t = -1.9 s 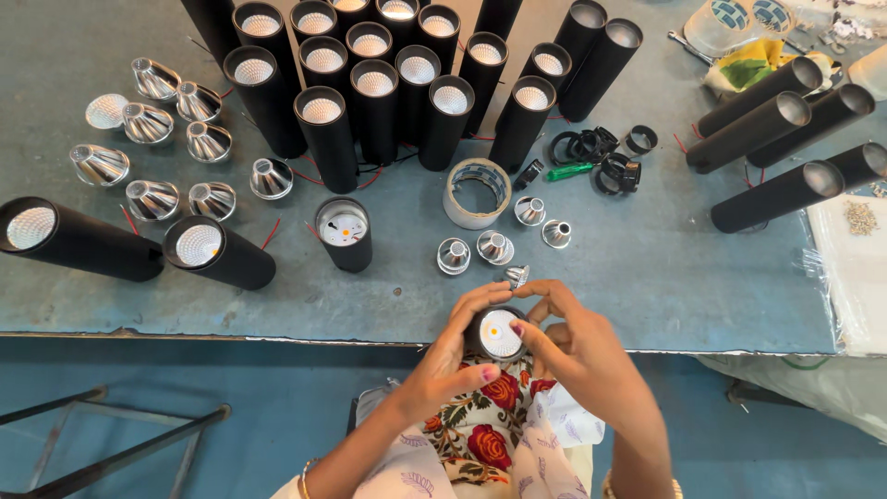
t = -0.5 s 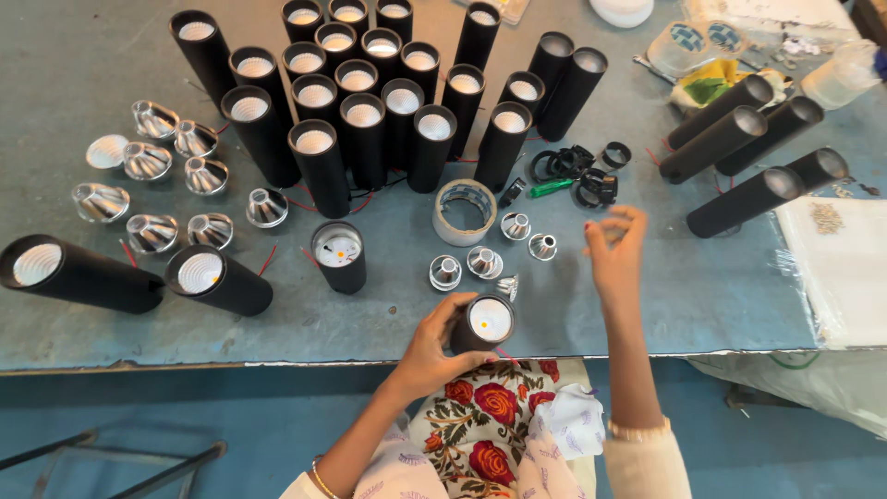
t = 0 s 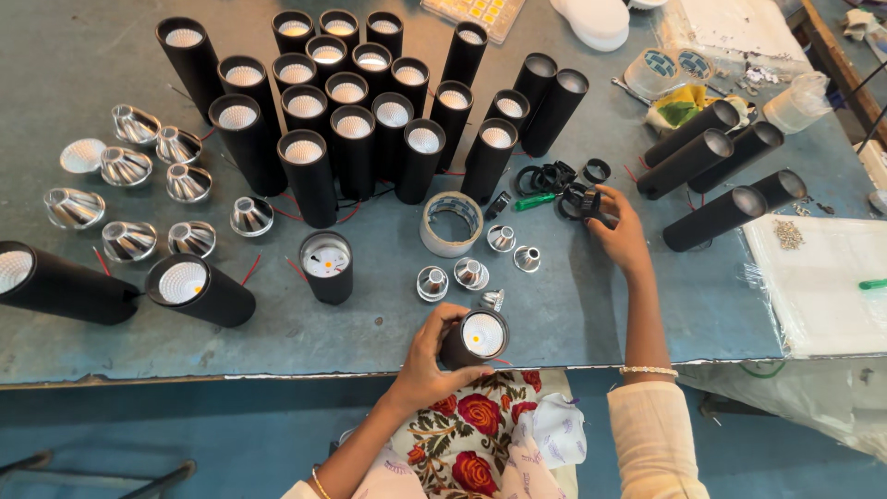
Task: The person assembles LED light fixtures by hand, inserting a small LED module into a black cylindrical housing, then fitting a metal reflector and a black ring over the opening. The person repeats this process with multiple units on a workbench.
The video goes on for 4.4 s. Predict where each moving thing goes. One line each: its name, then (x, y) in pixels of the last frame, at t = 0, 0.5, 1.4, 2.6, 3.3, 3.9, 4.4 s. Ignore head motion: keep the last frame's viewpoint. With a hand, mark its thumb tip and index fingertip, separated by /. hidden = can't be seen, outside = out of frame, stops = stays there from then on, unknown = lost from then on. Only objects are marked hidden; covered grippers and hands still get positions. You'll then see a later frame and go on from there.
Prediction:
black cylindrical light housing with reflector: (477, 338) (478, 355) (481, 367) (485, 368) (487, 368) (468, 358) (472, 356)
black plastic ring: (593, 205) (570, 272) (477, 362) (455, 376) (444, 379) (440, 368) (443, 368)
left hand: (491, 374)/(469, 318) (495, 386)/(468, 328) (495, 396)/(472, 335) (497, 398)/(473, 336) (497, 398)/(472, 336) (476, 416)/(475, 371) (476, 398)/(479, 360)
right hand: (589, 224)/(600, 188) (578, 291)/(592, 263) (509, 397)/(487, 335) (482, 412)/(466, 341) (489, 407)/(472, 346) (485, 391)/(468, 333) (483, 391)/(469, 333)

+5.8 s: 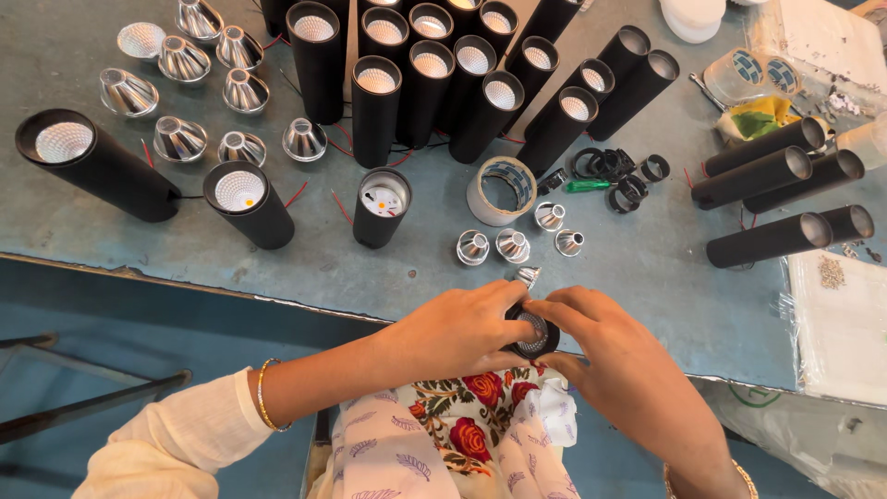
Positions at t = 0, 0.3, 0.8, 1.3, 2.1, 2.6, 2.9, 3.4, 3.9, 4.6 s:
black cylindrical light housing with reflector: (527, 331) (528, 331) (515, 335) (508, 336) (523, 335) (513, 334) (510, 330) (511, 332) (509, 333) (527, 330)
left hand: (524, 373)/(532, 340) (525, 370)/(534, 338) (505, 377)/(529, 334) (500, 396)/(520, 354) (510, 374)/(525, 322) (526, 369)/(527, 302) (523, 365)/(525, 297) (522, 367)/(523, 298) (520, 369)/(525, 300) (524, 368)/(537, 335)
right hand: (543, 367)/(530, 298) (542, 367)/(526, 298) (535, 377)/(534, 308) (535, 384)/(536, 311) (534, 376)/(532, 307) (535, 373)/(527, 305) (528, 365)/(524, 295) (527, 366)/(525, 298) (523, 363)/(528, 304) (533, 363)/(536, 298)

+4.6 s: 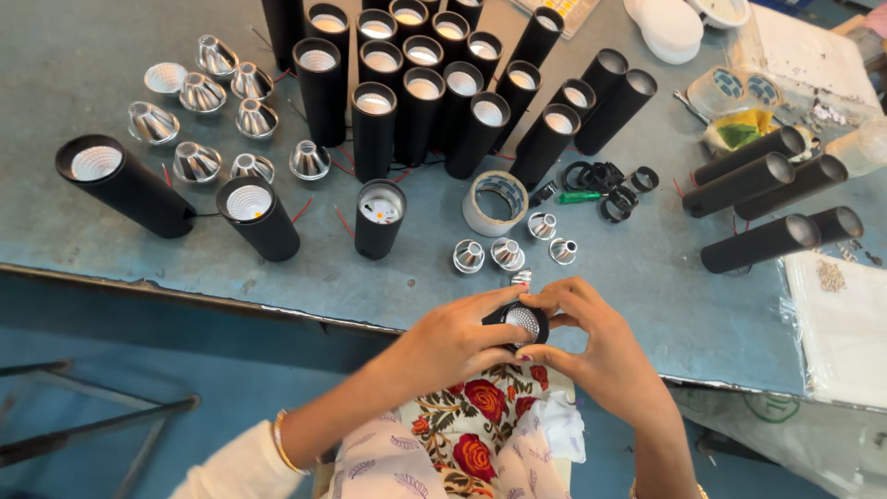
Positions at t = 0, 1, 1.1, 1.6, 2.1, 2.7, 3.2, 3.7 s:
black plastic ring: (525, 326) (527, 340) (528, 334) (528, 343) (526, 336) (528, 338) (590, 328) (590, 337)
left hand: (514, 364)/(525, 331) (512, 377)/(522, 341) (511, 372)/(524, 336) (511, 376)/(517, 319) (512, 370)/(502, 297) (511, 368)/(492, 299) (512, 364)/(517, 332) (515, 357)/(519, 326)
right hand: (521, 357)/(521, 295) (527, 374)/(528, 317) (525, 371)/(528, 312) (523, 376)/(527, 315) (527, 371)/(528, 309) (528, 373)/(531, 312) (591, 359)/(598, 306) (593, 370)/(599, 320)

